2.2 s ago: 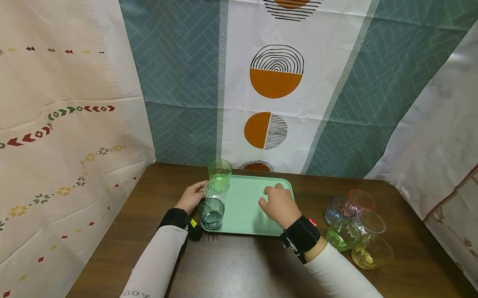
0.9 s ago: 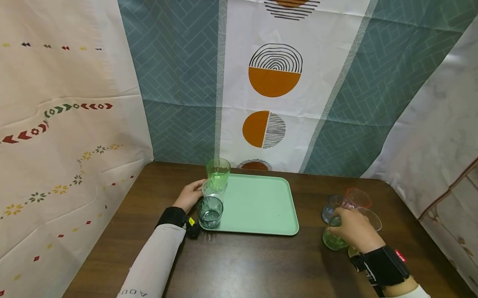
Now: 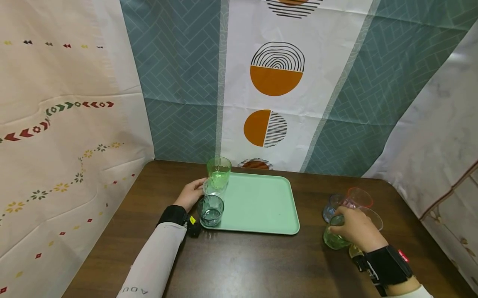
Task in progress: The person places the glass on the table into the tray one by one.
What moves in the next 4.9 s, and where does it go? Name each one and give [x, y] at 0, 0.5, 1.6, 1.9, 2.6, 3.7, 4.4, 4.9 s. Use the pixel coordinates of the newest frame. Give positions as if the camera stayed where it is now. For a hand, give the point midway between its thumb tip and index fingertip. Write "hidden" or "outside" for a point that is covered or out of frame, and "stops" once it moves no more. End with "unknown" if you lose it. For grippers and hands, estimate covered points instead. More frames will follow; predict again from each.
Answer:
small green glass: [338, 233] [336, 231] [300, 199] [289, 193] [268, 185] [243, 177] stops
right hand: [330, 223] [324, 221] [292, 190] [281, 185] [262, 177] [236, 174] [233, 169] [232, 168]

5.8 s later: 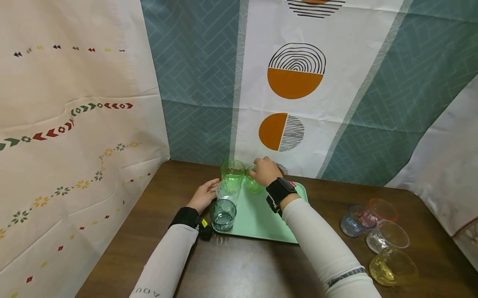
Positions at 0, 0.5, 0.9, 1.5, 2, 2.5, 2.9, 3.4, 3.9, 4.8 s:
light blue glass: [356, 220] [356, 220] [356, 220] [356, 220] [356, 220] [356, 220] [355, 223] [355, 223] [352, 219] [344, 214]
right hand: [250, 168] [265, 173] [289, 181] [330, 197] [348, 208] [352, 210] [351, 210] [348, 210] [343, 208] [332, 203]

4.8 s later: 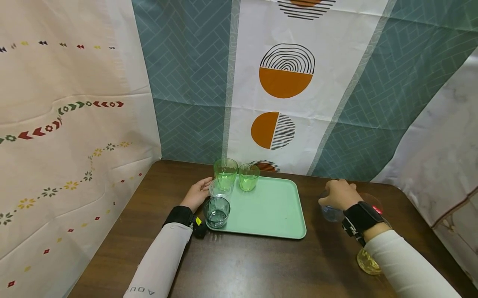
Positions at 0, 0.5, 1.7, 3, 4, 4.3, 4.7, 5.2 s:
light blue glass: [333, 207] [320, 199] [284, 181] [257, 188] [246, 192] stops
right hand: [322, 198] [308, 188] [276, 174] [252, 181] [239, 185] stops

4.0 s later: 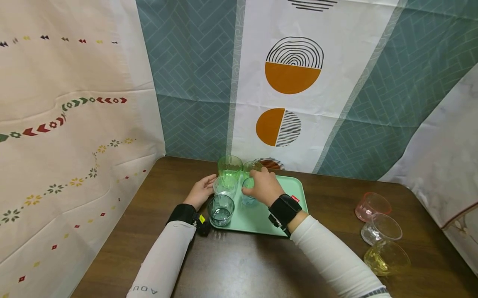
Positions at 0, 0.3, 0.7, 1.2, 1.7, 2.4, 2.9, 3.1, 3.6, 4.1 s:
right hand: [243, 183] [242, 184] [241, 183] [241, 184] [241, 184] [242, 184] [243, 183] [247, 181] [273, 179] [307, 181]

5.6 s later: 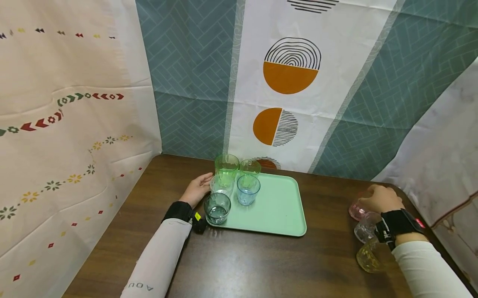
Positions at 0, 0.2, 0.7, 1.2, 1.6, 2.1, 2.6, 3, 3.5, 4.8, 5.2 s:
pink glass: [363, 207] [363, 207] [363, 207] [363, 207] [362, 206] [358, 204] [349, 199] [337, 197] [324, 190] [290, 193] [281, 196]
right hand: [364, 199] [365, 198] [363, 198] [357, 199] [355, 200] [352, 199] [344, 194] [332, 193] [320, 187] [285, 188] [276, 192]

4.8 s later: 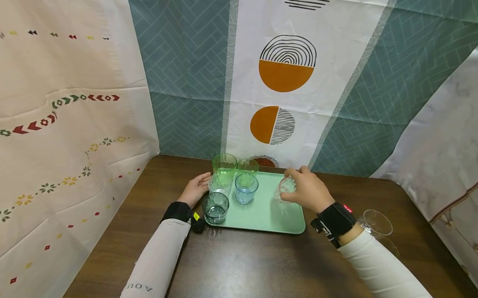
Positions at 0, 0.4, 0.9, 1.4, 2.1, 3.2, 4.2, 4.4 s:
pink glass: [287, 191] [278, 195] [267, 199] [257, 206] [248, 208] [243, 209] stops
right hand: [282, 187] [273, 190] [263, 194] [253, 200] [242, 203] [235, 202] stops

